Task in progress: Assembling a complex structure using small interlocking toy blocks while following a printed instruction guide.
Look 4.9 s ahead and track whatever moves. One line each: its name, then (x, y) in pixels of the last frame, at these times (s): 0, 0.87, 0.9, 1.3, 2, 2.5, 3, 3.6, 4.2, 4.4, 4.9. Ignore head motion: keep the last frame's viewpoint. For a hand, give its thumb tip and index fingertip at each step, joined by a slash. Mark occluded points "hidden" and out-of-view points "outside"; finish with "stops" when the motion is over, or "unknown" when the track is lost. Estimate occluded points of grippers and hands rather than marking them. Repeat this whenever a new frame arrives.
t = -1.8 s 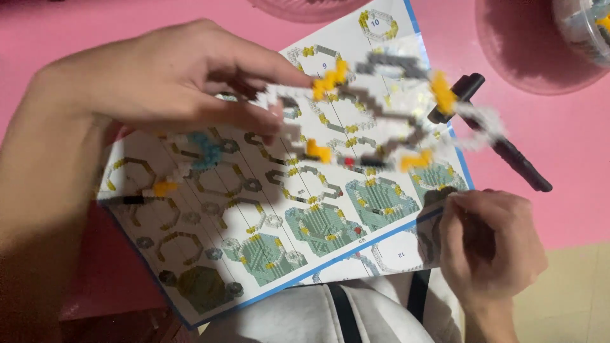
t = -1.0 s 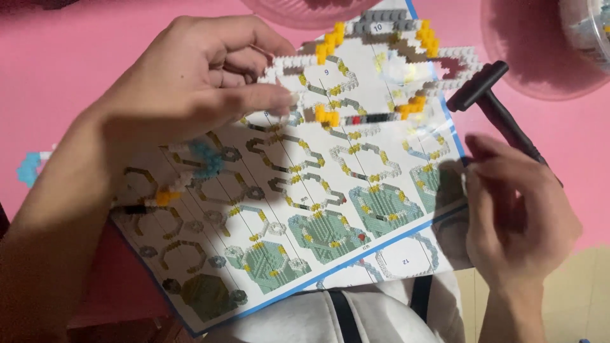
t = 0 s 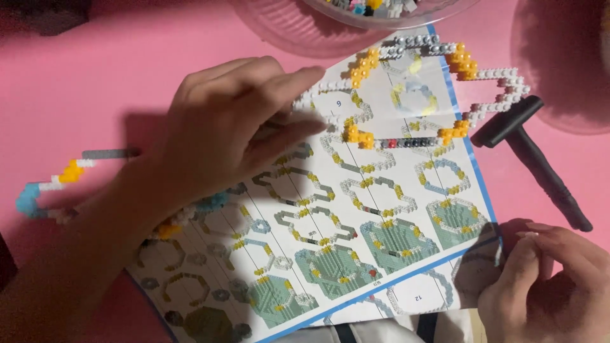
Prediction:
white, yellow and gray toy block ring with a red brick: (410, 93) (415, 111) (414, 112) (419, 109) (417, 94) (410, 83) (428, 62) (405, 97) (404, 97) (406, 97) (419, 85)
left hand: (320, 133)/(314, 79) (317, 174)/(322, 113) (317, 174)/(325, 111) (321, 149)/(323, 106) (327, 144)/(320, 82) (322, 129)/(312, 77) (319, 123)/(315, 92) (317, 123)/(316, 69) (316, 126)/(324, 70) (324, 137)/(322, 73) (319, 129)/(312, 85)
right hand: (538, 240)/(538, 238) (538, 241)/(540, 236) (536, 240)/(538, 237) (537, 241)/(539, 239) (533, 237)/(532, 238) (530, 235)/(533, 236) (529, 233)/(533, 234) (530, 231)/(529, 236) (527, 233)/(529, 233) (524, 230)/(511, 240) (529, 229)/(532, 235)

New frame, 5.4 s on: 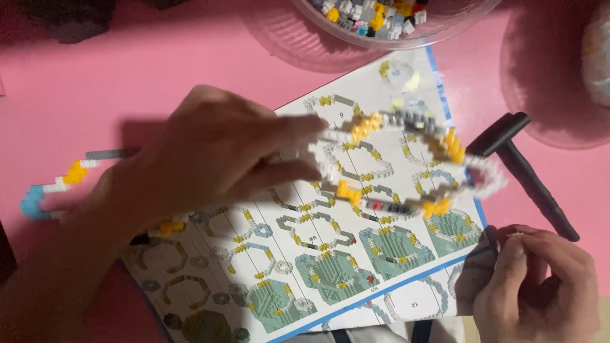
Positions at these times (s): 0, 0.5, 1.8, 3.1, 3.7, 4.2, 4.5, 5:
white, yellow and gray toy block ring with a red brick: (400, 162) (400, 228) (401, 222) (405, 226) stops
left hand: (315, 183)/(320, 143) (325, 232)/(333, 189) (339, 257)/(337, 202) (349, 265)/(363, 260) (338, 255)/(366, 258) (347, 259)/(364, 255) (345, 264)/(362, 257) (362, 254)/(341, 176)
right hand: (522, 237)/(523, 243) (529, 240)/(527, 244) (525, 248)/(532, 240) (521, 250)/(521, 245) (523, 250)/(527, 244) (522, 251)/(528, 248) (525, 252)/(528, 248) (521, 248)/(525, 242)

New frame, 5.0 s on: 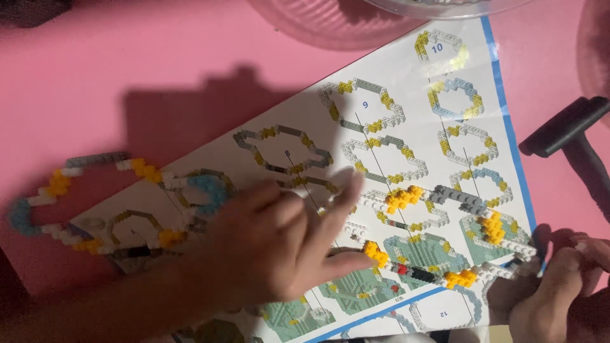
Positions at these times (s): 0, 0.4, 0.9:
white, yellow and gray toy block ring with a red brick: (433, 236) (440, 249) (431, 266)
left hand: (378, 263)/(353, 179) (363, 261)/(359, 214) (358, 274)/(364, 223)

